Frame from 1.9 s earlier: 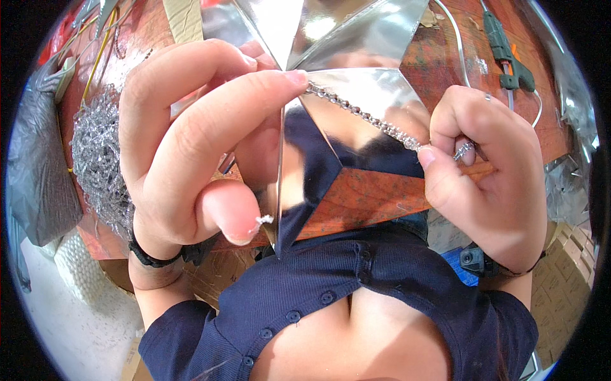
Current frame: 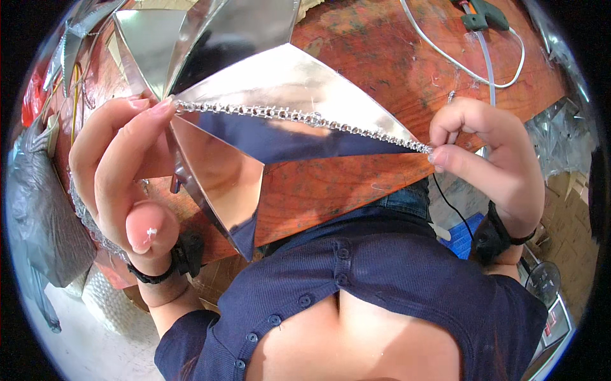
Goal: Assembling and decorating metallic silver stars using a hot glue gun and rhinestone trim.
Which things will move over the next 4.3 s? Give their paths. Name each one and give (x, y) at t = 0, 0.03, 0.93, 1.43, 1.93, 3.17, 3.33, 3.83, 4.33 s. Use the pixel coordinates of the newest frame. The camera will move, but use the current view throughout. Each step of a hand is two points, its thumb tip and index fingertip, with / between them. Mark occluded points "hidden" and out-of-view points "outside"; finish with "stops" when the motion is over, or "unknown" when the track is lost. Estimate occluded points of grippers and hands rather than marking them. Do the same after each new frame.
large silver metallic star: (205, 110) (206, 109) (205, 110) (204, 109) (204, 108) (214, 96) (219, 93) (233, 81) (213, 86)
silver rhinestone trim strip: (305, 118) (306, 118) (293, 121) (287, 120) (292, 118) (313, 104) (348, 92) (352, 80) (337, 76)
left hand: (152, 246)/(153, 104) (152, 248)/(152, 105) (150, 252)/(152, 109) (150, 240)/(151, 106) (150, 239)/(154, 108) (138, 223)/(163, 98) (66, 213)/(164, 103) (136, 87)/(153, 57) unknown
right hand: (445, 159)/(446, 149) (443, 159)/(445, 149) (422, 149)/(416, 135) (414, 150)/(410, 133) (432, 113)/(428, 81) (470, 155)/(452, 183) (517, 228)/(494, 223) (539, 87)/(520, 95) (542, 73)/(526, 73)

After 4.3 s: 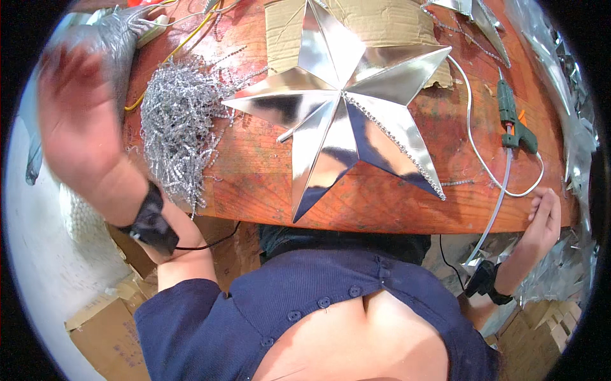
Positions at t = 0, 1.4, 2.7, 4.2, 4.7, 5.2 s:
large silver metallic star: (342, 97) (342, 97) (381, 118) (375, 121) (381, 104) (379, 107)
green hot glue gun: (512, 119) (533, 194) (469, 212) (531, 209) (585, 212) (533, 196)
left hand: (49, 83)/(55, 62) (265, 140)/(261, 150) (296, 162)/(285, 148) (296, 152)/(293, 149) (302, 133)/(305, 133) (313, 150)/(315, 151)
right hand: (548, 195)/(535, 193) (510, 217)/(518, 178) (442, 212)/(460, 179) (520, 251)/(517, 181) (589, 222)/(590, 199) (528, 248)/(525, 198)

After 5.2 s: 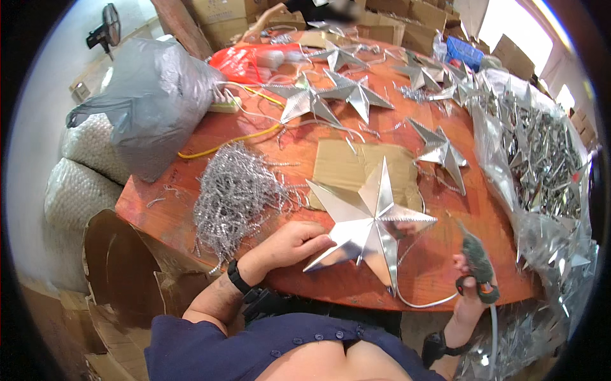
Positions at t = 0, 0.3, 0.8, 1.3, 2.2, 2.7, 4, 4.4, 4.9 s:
large silver metallic star: (372, 221) (366, 214) (368, 221) (368, 223) (365, 233) (364, 241) (362, 240) (373, 219) (373, 219)
green hot glue gun: (477, 265) (426, 267) (411, 275) (410, 275) (474, 292) (420, 327) (422, 324) (444, 286) (462, 244)
left hand: (329, 241)/(326, 245) (319, 235)/(315, 241) (322, 236)/(310, 244) (323, 235)/(309, 244) (317, 238)/(309, 251) (319, 247)/(318, 250) (314, 243)/(317, 245) (241, 182)/(249, 191) (274, 198)/(278, 191)
right hand: (472, 283)/(468, 263) (425, 304)/(432, 272) (408, 317)/(426, 285) (421, 317)/(428, 286) (504, 311)/(493, 292) (406, 360)/(423, 319) (420, 359)/(420, 319) (511, 259)/(507, 249) (490, 251)/(482, 228)

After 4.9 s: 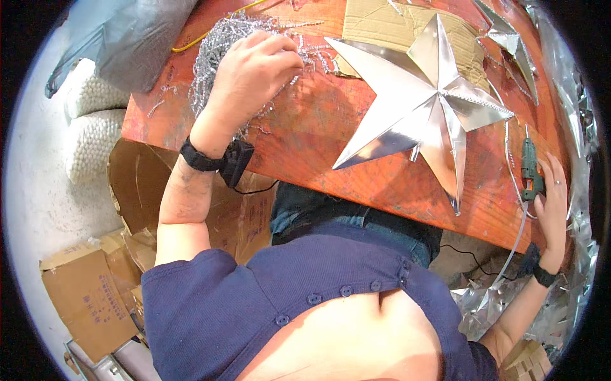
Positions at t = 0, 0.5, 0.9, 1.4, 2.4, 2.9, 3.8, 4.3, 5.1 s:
green hot glue gun: (530, 171) (544, 187) stops
silver rhinestone trim strip: hidden outside hidden (473, 359) (504, 166) (488, 133) (465, 112) (477, 137) (487, 144)
right hand: (548, 193)/(547, 161) (518, 315)/(514, 311) (549, 303)/(554, 296) outside/(518, 223) (530, 156)/(540, 104) (496, 117)/(487, 85) (479, 119)/(490, 88) (459, 132)/(457, 110) (466, 130)/(468, 116)

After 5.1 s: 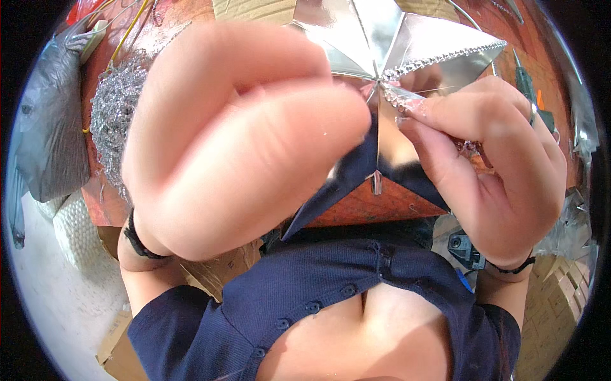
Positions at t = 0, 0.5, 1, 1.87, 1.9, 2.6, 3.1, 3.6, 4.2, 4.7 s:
large silver metallic star: (378, 88) (378, 88) (402, 92) (413, 86) (413, 84) (404, 78) (406, 78) (408, 83) (401, 83) (392, 72)
silver rhinestone trim strip: (463, 146) (468, 148) (467, 149) (466, 150) (466, 149) (464, 152) (436, 133) (438, 156) (404, 123) (393, 101)
left hand: (334, 127)/(363, 107) (353, 166)/(392, 123) (362, 173)/(390, 114) (375, 211)/(389, 109) (377, 211)/(389, 110) (382, 215)/(386, 110) (386, 202)/(392, 113) (369, 211)/(383, 109) (362, 203)/(379, 108) (362, 223)/(339, 57)
right hand: (418, 116)/(413, 102) (434, 130)/(444, 122) (432, 124)/(442, 119) (433, 129)/(445, 121) (433, 129)/(444, 120) (429, 130)/(432, 116) (442, 172)/(460, 148) (469, 206)/(479, 180) (467, 198)/(441, 135) (450, 181)/(416, 101)

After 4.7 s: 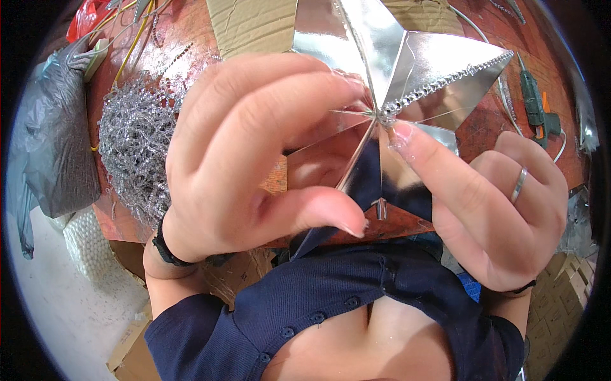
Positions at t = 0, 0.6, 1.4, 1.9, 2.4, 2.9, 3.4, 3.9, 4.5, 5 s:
large silver metallic star: (377, 114) (371, 112) (370, 110) (374, 118) (381, 125) (375, 125) (377, 127) (384, 149) (367, 145) (359, 139)
silver rhinestone trim strip: (388, 124) (389, 138) (418, 165) (411, 163) (410, 165) (405, 160) (408, 164) (422, 185) (415, 181) (411, 178)
left hand: (361, 250)/(329, 84) (339, 161)/(329, 180) (328, 161)/(328, 184) (360, 182)/(372, 150) (358, 181)/(378, 150) (354, 182)/(370, 154) (360, 191)/(368, 149) (348, 182)/(365, 147) (322, 164)/(338, 131) (314, 159)/(327, 122)
right hand: (450, 198)/(410, 126) (445, 212)/(406, 134) (458, 238)/(466, 212) (458, 241)/(459, 212) (456, 241)/(451, 213) (453, 230)/(445, 204) (452, 232)/(446, 206) (485, 259)/(482, 236) (480, 232)/(458, 241) (463, 240)/(453, 240)

